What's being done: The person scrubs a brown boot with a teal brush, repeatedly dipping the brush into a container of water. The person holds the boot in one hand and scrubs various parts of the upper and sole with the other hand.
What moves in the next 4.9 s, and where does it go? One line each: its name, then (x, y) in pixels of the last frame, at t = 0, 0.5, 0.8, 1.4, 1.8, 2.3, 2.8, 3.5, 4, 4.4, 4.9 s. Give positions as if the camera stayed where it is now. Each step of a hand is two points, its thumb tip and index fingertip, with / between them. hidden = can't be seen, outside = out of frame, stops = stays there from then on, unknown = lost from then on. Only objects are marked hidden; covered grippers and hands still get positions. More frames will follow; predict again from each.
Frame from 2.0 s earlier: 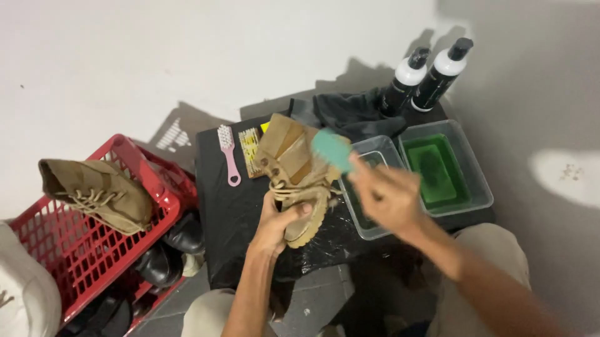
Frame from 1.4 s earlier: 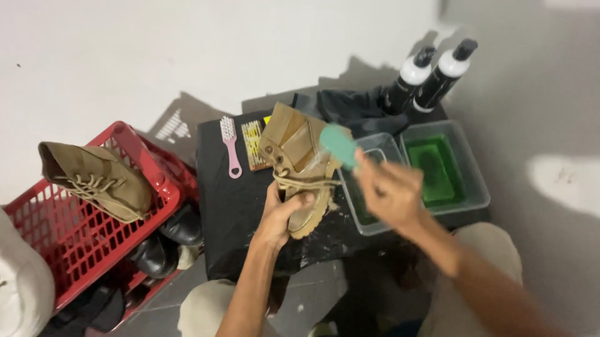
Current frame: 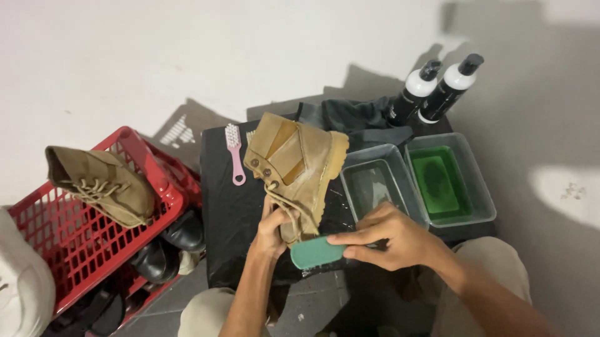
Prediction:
tan lace-up boot: (296, 176) (297, 175) (296, 178) (302, 178) (300, 175) (305, 177) (319, 188) (315, 192) (319, 191) (318, 189) (327, 191)
teal scrub brush: (322, 251) (343, 194) (342, 259) (340, 199) (332, 205) (358, 178) (353, 190) (367, 181) (357, 192) (368, 163) (329, 221)
left hand: (298, 218)/(298, 177) (298, 220)/(287, 165) (293, 230)/(281, 182) (303, 226)/(297, 175) (300, 225)/(295, 181) (298, 224)/(298, 185) (307, 233)/(317, 200) (303, 236)/(299, 195) (308, 234)/(310, 195) (314, 236)/(320, 205) (319, 234)/(306, 201)
right hand: (346, 248)/(330, 239) (370, 205)/(356, 189) (364, 249)/(344, 246) (362, 216)/(353, 206) (355, 216)/(349, 212) (373, 195)/(375, 172) (374, 204)/(372, 180) (388, 193)/(386, 170) (380, 198)/(380, 175) (384, 182)/(386, 158) (348, 232)/(354, 209)

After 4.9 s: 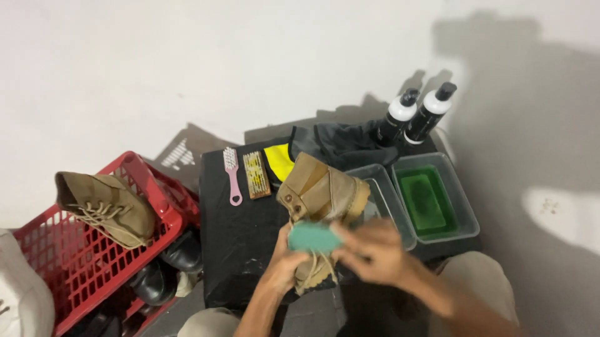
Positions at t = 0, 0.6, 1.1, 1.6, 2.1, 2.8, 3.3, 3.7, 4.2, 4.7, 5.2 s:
tan lace-up boot: (319, 211) (320, 223) (329, 230) (323, 229) (317, 231) (302, 218) (301, 225) (288, 232) (298, 233) (297, 230) (292, 233)
teal scrub brush: (318, 239) (334, 204) (361, 175) (344, 193) (338, 202) (325, 225) (327, 223) (301, 244) (320, 231) (329, 218) (326, 223)
left hand: (311, 252)/(300, 221) (329, 244)/(326, 218) (345, 252)/(333, 208) (338, 261)/(337, 225) (335, 260)/(335, 231) (328, 246)/(303, 211) (331, 255)/(306, 209) (302, 262)/(283, 220) (319, 252)/(310, 229) (315, 256)/(302, 222) (319, 254)/(299, 221)
right hand: (336, 250)/(340, 228) (348, 226)/(348, 201) (370, 202)/(377, 176) (360, 209)/(363, 187) (356, 221)/(351, 201) (343, 240)/(341, 220) (342, 243)/(343, 224) (318, 258)/(314, 232) (340, 247)/(336, 228) (348, 232)/(344, 214) (344, 236)/(339, 222)

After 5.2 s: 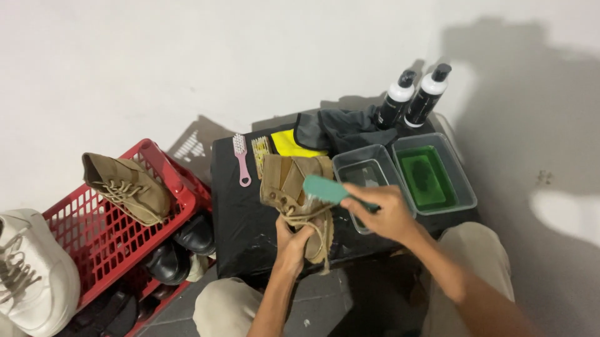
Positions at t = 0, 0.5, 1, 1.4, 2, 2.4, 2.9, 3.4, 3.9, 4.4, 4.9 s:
tan lace-up boot: (298, 204) (300, 201) (307, 202) (306, 203) (304, 204) (307, 201) (309, 204) (308, 207) (314, 210) (313, 208) (317, 199)
teal scrub brush: (329, 191) (321, 211) (337, 185) (331, 209) (332, 200) (339, 186) (331, 207) (342, 194) (346, 188) (339, 206) (347, 182)
left hand: (323, 221)/(304, 195) (320, 226)/(298, 205) (325, 228)/(312, 195) (322, 227)/(312, 197) (319, 226)/(311, 203) (323, 227)/(313, 197) (323, 229)/(316, 200) (326, 230)/(318, 200) (333, 230)/(324, 204) (329, 228)/(322, 208) (331, 217)/(321, 189)
right hand: (346, 203)/(341, 189) (338, 220)/(332, 207) (350, 198)/(348, 188) (347, 215)/(341, 200) (349, 209)/(343, 195) (351, 199)/(350, 181) (347, 215)/(342, 200) (356, 202)/(353, 188) (360, 202)/(358, 186) (354, 214)/(350, 196) (361, 195)/(360, 178)

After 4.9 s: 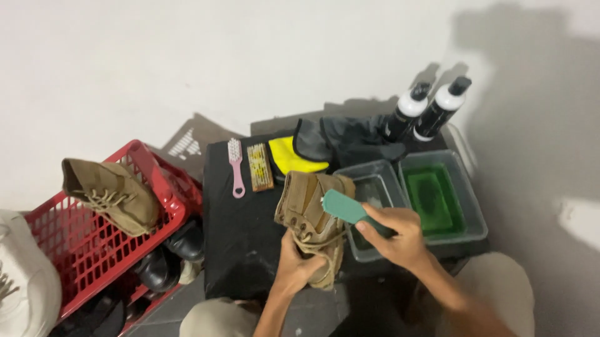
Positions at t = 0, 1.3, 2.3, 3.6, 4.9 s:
tan lace-up boot: (314, 223) (318, 171) (315, 184) (311, 195) (310, 200)
teal scrub brush: (348, 209) (356, 161) (328, 194) (318, 205) (338, 167)
left hand: (328, 246)/(319, 212) (330, 198)/(327, 168) (324, 217)/(316, 195) (318, 219)/(305, 201) (327, 222)/(307, 203)
right hand: (362, 224)/(362, 206) (369, 179)/(370, 162) (344, 207)/(341, 193) (339, 217)/(333, 205) (349, 185)/(354, 173)

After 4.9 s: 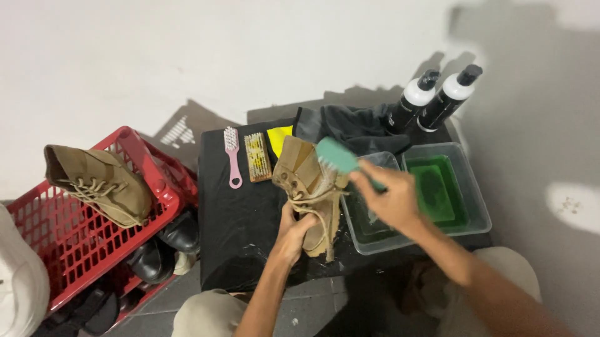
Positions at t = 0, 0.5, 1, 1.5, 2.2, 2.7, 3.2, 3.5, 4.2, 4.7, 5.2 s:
tan lace-up boot: (309, 192) (318, 201) (314, 195) (278, 177) (273, 179) (278, 173) (294, 178) (287, 174) (290, 178) (286, 175) (282, 173)
teal scrub brush: (340, 158) (334, 170) (339, 163) (325, 201) (342, 209) (369, 156) (330, 163) (321, 176) (334, 160) (315, 197) (332, 179)
left hand: (327, 215)/(306, 195) (335, 227)/(329, 192) (325, 224)/(310, 181) (279, 197)/(281, 188) (283, 201)/(254, 165) (299, 205)/(279, 177) (321, 219)/(290, 181) (320, 211)/(281, 175) (320, 215)/(283, 180) (310, 214)/(279, 182) (304, 212)/(271, 177)
right hand: (351, 176)/(356, 165) (343, 192)/(347, 178) (354, 187)/(357, 167) (345, 205)/(336, 188) (369, 216)/(357, 200) (399, 181)/(399, 164) (360, 177)/(351, 168) (349, 188)/(354, 206) (354, 178)/(356, 210) (341, 204)/(362, 240) (356, 189)/(373, 222)

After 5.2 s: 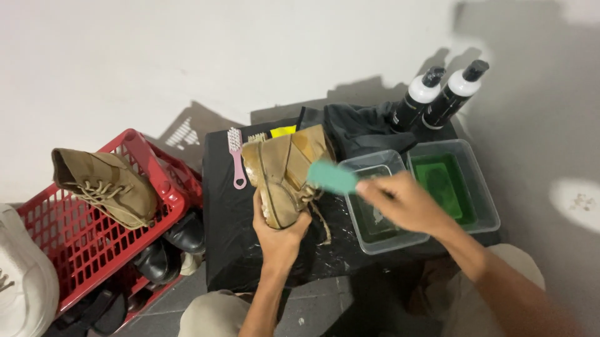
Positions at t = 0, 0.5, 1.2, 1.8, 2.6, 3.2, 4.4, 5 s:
tan lace-up boot: (285, 173) (301, 180) (318, 191) (331, 199) (332, 199) (326, 191) (316, 195) (324, 192)
teal scrub brush: (336, 179) (352, 164) (356, 163) (340, 172) (345, 168) (326, 201) (345, 164) (330, 223)
left hand: (308, 212)/(274, 177) (319, 221)/(290, 185) (328, 233)/(297, 187) (333, 239)/(304, 187) (332, 242)/(305, 189) (327, 237)/(297, 186) (325, 236)/(293, 189) (334, 236)/(299, 189)
right hand: (359, 189)/(377, 222) (370, 174)/(393, 202) (376, 172)/(398, 203) (359, 186)/(383, 210) (359, 177)/(389, 210) (343, 210)/(376, 227) (360, 185)/(374, 205) (348, 226)/(383, 232)

